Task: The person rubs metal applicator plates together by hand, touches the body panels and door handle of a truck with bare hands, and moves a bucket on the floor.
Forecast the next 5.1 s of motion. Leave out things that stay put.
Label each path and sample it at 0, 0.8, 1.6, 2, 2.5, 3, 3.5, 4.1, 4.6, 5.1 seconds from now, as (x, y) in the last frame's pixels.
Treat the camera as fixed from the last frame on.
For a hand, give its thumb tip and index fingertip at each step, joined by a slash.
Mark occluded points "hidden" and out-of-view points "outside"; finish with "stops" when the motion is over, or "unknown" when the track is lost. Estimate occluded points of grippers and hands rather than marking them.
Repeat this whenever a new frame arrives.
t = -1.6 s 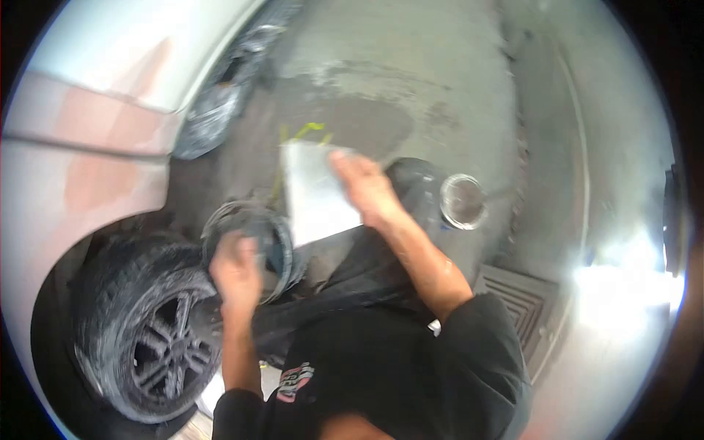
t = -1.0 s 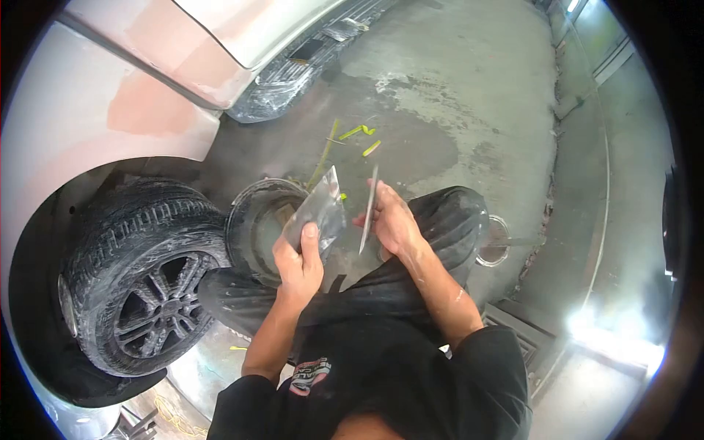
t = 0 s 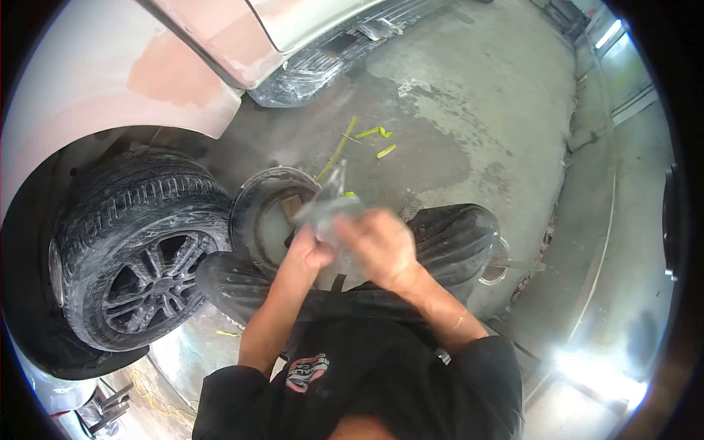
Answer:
metal applicator plate: (336, 217) (320, 230) (365, 188) (366, 183) (354, 210) (356, 238) (416, 185) (383, 217) (398, 197) (350, 202)
metal applicator plate: (328, 189) (307, 186) (322, 205) (326, 185) (306, 200) (308, 191) (392, 241) (316, 181) (318, 199) (300, 195)
left hand: (325, 201)/(333, 204) (281, 192)/(288, 179) (322, 210)/(326, 193) (309, 209)/(315, 186) (300, 217)/(319, 186) (307, 200)/(311, 188) (380, 252)/(390, 229) (310, 193)/(312, 179) (299, 191)/(311, 193) (291, 182)/(288, 175)
right hand: (361, 244)/(344, 218) (332, 242)/(313, 221) (363, 194)/(355, 167) (364, 200)/(359, 174) (362, 207)/(353, 190) (366, 220)/(372, 223) (415, 172)/(400, 173) (380, 193)/(378, 192) (393, 203)/(408, 170) (355, 213)/(352, 202)

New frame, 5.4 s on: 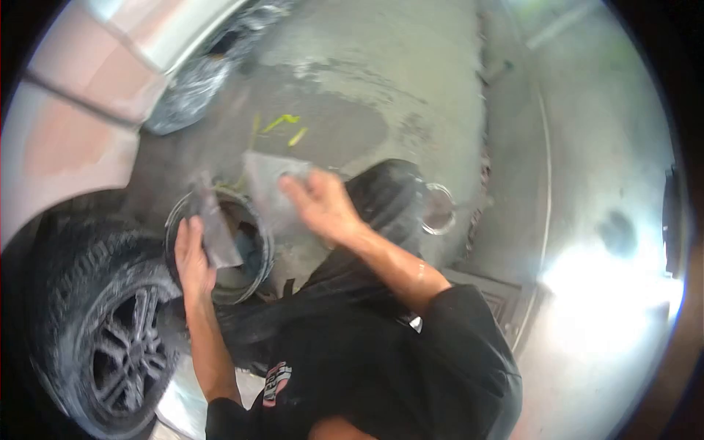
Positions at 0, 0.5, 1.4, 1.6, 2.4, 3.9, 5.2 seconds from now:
metal applicator plate: (277, 189) (437, 188) (421, 208) (421, 208) (432, 217) (461, 199) (461, 199)
metal applicator plate: (217, 225) (438, 191) (420, 210) (420, 210) (432, 220) (462, 201) (462, 201)
blue and white filler can: (436, 209) (436, 209) (436, 209) (436, 209) (441, 209) (444, 195) (444, 195)
left hand: (193, 219)/(198, 212) (295, 201)/(275, 165) (236, 244)/(229, 233) (233, 249)/(228, 241) (240, 271)/(234, 264) (500, 325)/(497, 278) outside
right hand: (285, 187)/(284, 185) (459, 189)/(456, 182) (404, 245)/(407, 248) (391, 236)/(387, 240) (420, 232)/(422, 228) (410, 241)/(425, 227) (403, 279)/(411, 276)

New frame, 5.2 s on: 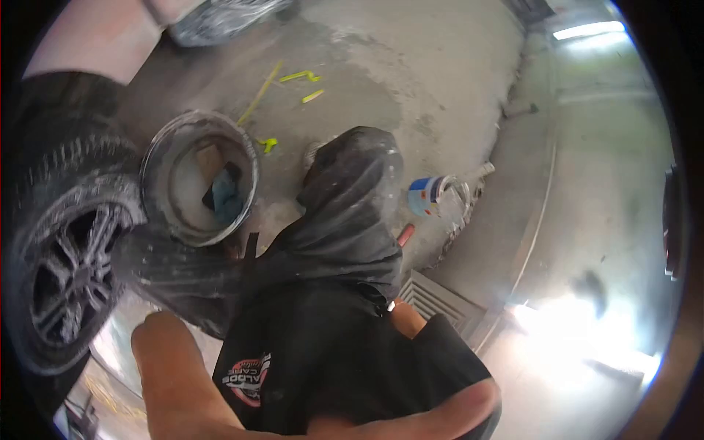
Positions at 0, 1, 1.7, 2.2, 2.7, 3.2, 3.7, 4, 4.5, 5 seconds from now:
left hand: outside (152, 283)/(111, 281) (287, 177)/(263, 145) (301, 170)/(298, 156) (268, 109)/(235, 88) (273, 112)/(243, 88) (276, 100)/(246, 76) (280, 106)/(245, 107) (328, 113)/(285, 116) (325, 112)/(284, 116)
right hand: (377, 267)/(383, 267) (390, 225)/(381, 231) (316, 154)/(320, 130) (339, 133)/(331, 114) outside unknown

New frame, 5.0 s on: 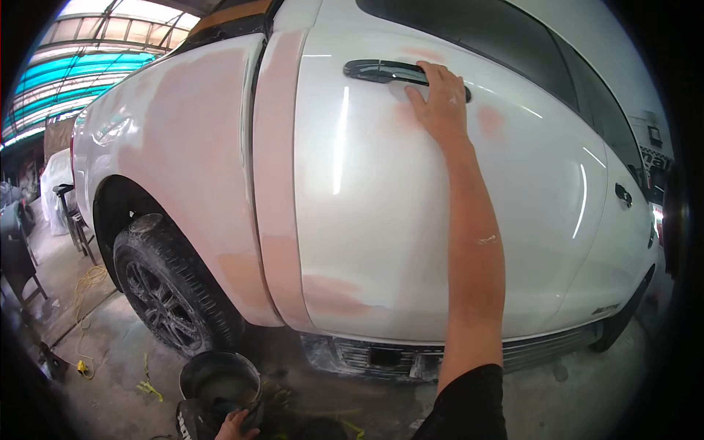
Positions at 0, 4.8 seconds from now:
left hand: (257, 430)/(246, 411) (257, 321)/(257, 284)

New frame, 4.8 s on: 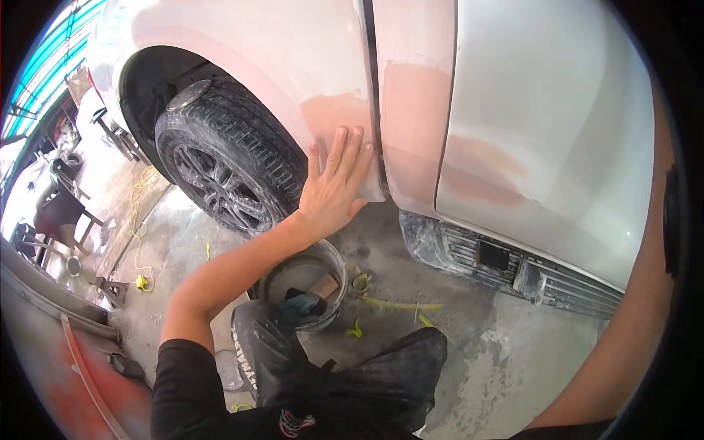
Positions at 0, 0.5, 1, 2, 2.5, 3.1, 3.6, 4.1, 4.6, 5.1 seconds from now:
left hand: (361, 204)/(368, 146) (358, 247)/(368, 202) (354, 299)/(350, 296) (343, 293)/(338, 288) (342, 285)/(339, 286) outside/(299, 407) unknown

